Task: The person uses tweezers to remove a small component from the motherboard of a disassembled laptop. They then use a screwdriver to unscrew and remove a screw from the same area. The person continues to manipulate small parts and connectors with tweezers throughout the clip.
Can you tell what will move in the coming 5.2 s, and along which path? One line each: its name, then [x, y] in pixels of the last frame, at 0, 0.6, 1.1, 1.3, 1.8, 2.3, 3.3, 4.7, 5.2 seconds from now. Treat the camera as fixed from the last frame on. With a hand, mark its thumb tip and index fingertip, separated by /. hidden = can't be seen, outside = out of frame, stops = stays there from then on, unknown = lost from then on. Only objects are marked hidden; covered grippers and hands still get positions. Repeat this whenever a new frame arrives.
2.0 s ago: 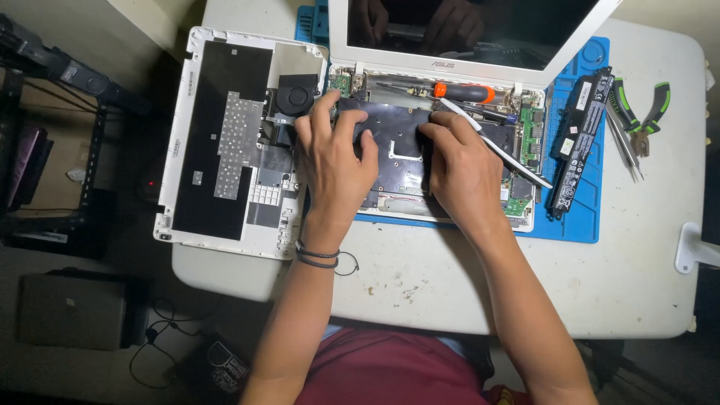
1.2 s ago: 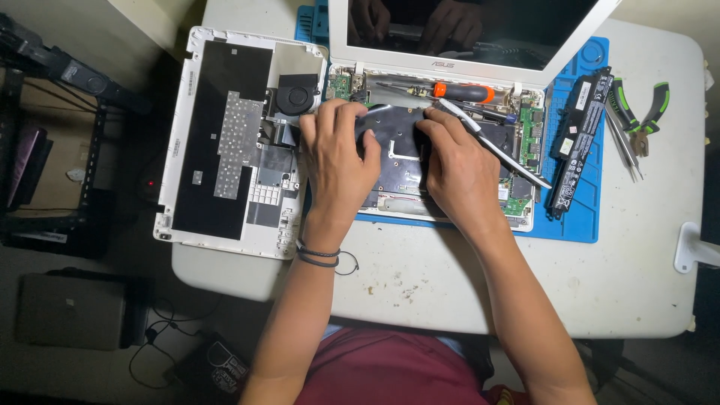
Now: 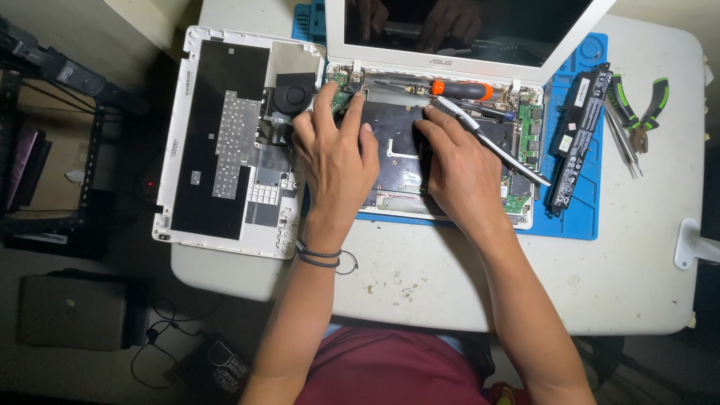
black precision screwdriver with blue cap: [477, 108] [477, 108] [477, 108] [477, 108] [477, 108] [477, 105] [466, 105] [432, 142] [455, 148]
left hand: [363, 129]/[359, 101] [375, 134]/[372, 112] [403, 151]/[393, 118] [403, 152]/[404, 122] [408, 153]/[415, 143] [413, 158]/[413, 149] [411, 156]/[415, 130] [421, 143]/[429, 133] [426, 136]/[440, 119]
right hand: [439, 148]/[416, 128] [496, 127]/[473, 112] [506, 122]/[495, 106] [506, 121]/[496, 111] [507, 115]/[494, 108] [511, 115]/[499, 105] [483, 109]/[483, 107] [446, 124]/[443, 95] [450, 163]/[449, 146]

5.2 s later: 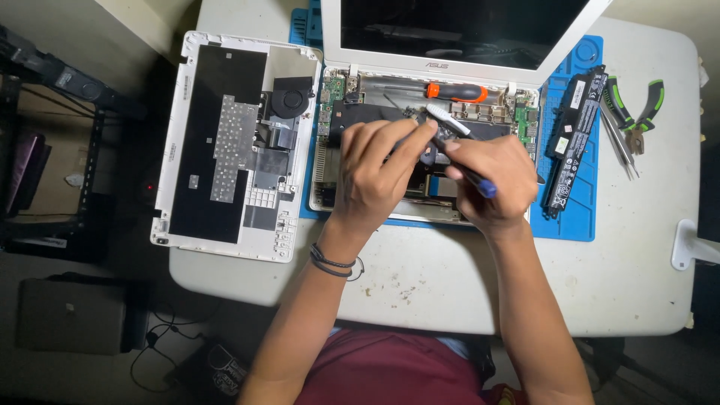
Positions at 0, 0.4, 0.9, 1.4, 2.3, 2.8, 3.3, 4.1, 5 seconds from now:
black precision screwdriver with blue cap: [447, 154] [482, 135] [475, 136] [468, 137] [466, 137] [530, 139] [530, 136] [529, 130] [513, 154]
left hand: [421, 140]/[435, 123] [415, 140]/[416, 122] [422, 148]/[426, 135] [413, 141]/[419, 142] [415, 148]/[418, 147] [406, 140]/[403, 146] [410, 143]/[406, 148] [415, 144]/[411, 145] [406, 149]/[422, 148]
right hand: [445, 167]/[445, 150] [530, 138]/[509, 126] [525, 131]/[511, 120] [508, 135]/[499, 127] [501, 134]/[491, 125] [583, 138]/[583, 131] [589, 132]/[584, 127] [586, 125]/[582, 117] [553, 138]/[548, 128]

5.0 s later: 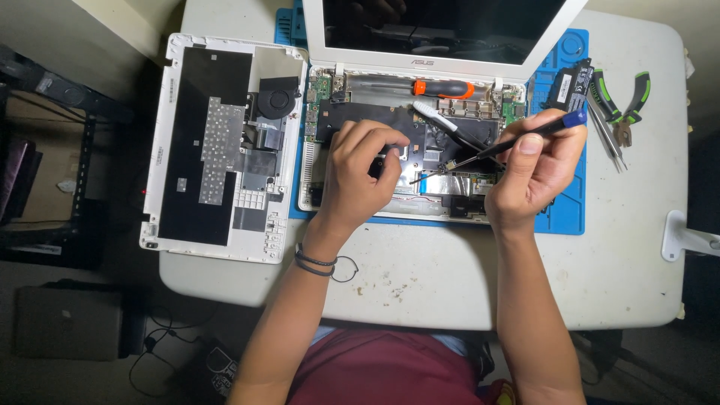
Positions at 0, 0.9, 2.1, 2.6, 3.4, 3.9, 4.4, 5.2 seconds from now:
black precision screwdriver with blue cap: [497, 150] [495, 148] [471, 144] [440, 131] [466, 137] [468, 139] [475, 139] [475, 139]
right hand: [535, 133]/[531, 123] [532, 133]/[524, 122] [489, 137]/[480, 119] [455, 117]/[455, 88] [506, 118]/[511, 88] [502, 118]/[516, 90] [493, 116]/[530, 93] [497, 115]/[527, 92]

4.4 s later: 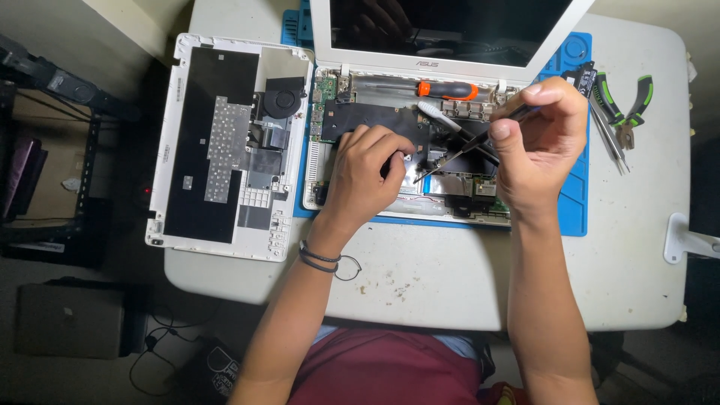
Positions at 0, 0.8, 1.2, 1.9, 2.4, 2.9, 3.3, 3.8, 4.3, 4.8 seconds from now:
black precision screwdriver with blue cap: [479, 139] [479, 139] [479, 139] [475, 138] [474, 141] [472, 141] [484, 136] [475, 124] stops
left hand: [397, 153]/[410, 154] [398, 153]/[411, 156] [398, 153]/[411, 156] [398, 154]/[410, 156] [397, 154]/[410, 156] [397, 153]/[411, 156] [396, 152]/[412, 155] [419, 159]/[417, 149] stops
right hand: [498, 117]/[534, 94] [502, 116]/[531, 94] [499, 118]/[529, 98] [503, 119]/[524, 91] [495, 122]/[525, 100] [489, 122]/[520, 99] [517, 113]/[551, 89] [528, 98]/[560, 80] [521, 98]/[550, 82] [517, 102]/[547, 84]

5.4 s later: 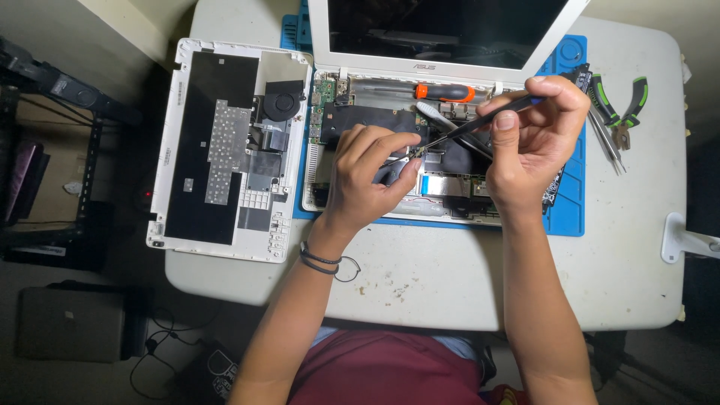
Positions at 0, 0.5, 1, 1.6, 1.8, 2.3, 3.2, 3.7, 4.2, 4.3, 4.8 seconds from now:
black precision screwdriver with blue cap: [466, 129] [464, 132] [456, 139] [466, 134] [502, 125] [512, 124] [512, 124] [507, 122] [487, 124] [486, 123] [479, 101]
left hand: [416, 156]/[415, 142] [412, 157]/[415, 154] [406, 158]/[408, 164] [394, 143]/[398, 149] [387, 138]/[393, 142] [389, 138]/[396, 140] [393, 139]/[397, 140] [405, 154]/[406, 126] [408, 158]/[409, 131] stops
right hand: [507, 110]/[534, 91] [503, 118]/[532, 97] [490, 125]/[515, 103] [512, 122]/[540, 103] [558, 114]/[592, 101] [574, 114]/[611, 106] [576, 116]/[613, 107] [559, 125]/[593, 122] [531, 123]/[553, 122] [529, 124]/[553, 121] [497, 85]/[529, 67]

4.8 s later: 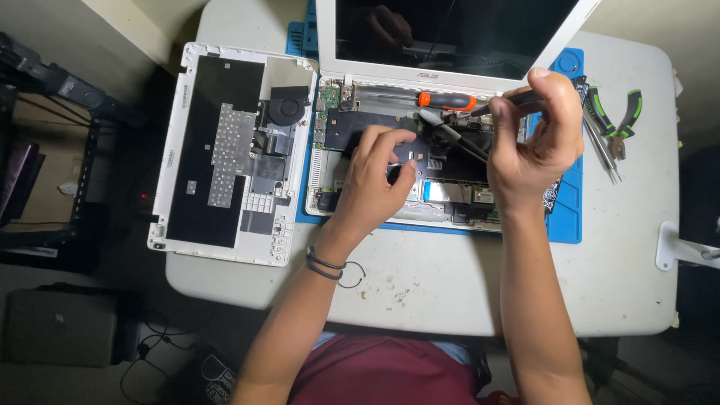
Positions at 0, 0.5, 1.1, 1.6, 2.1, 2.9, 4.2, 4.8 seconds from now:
black precision screwdriver with blue cap: [484, 110] [480, 108] [475, 109] [474, 115] [477, 119] [478, 121] [478, 123] [479, 128]
left hand: [410, 164]/[413, 142] [418, 171]/[421, 150] [422, 172]/[424, 143] [421, 173]/[424, 144] [420, 172]/[424, 145] [412, 174]/[414, 140] [414, 176]/[393, 143] [413, 174]/[403, 137]
right hand: [501, 95]/[533, 79] [516, 95]/[528, 71] [503, 97]/[519, 77] [493, 96]/[515, 94] [500, 105]/[524, 101] [498, 113]/[529, 94] [502, 120]/[529, 101] [500, 122]/[526, 111]

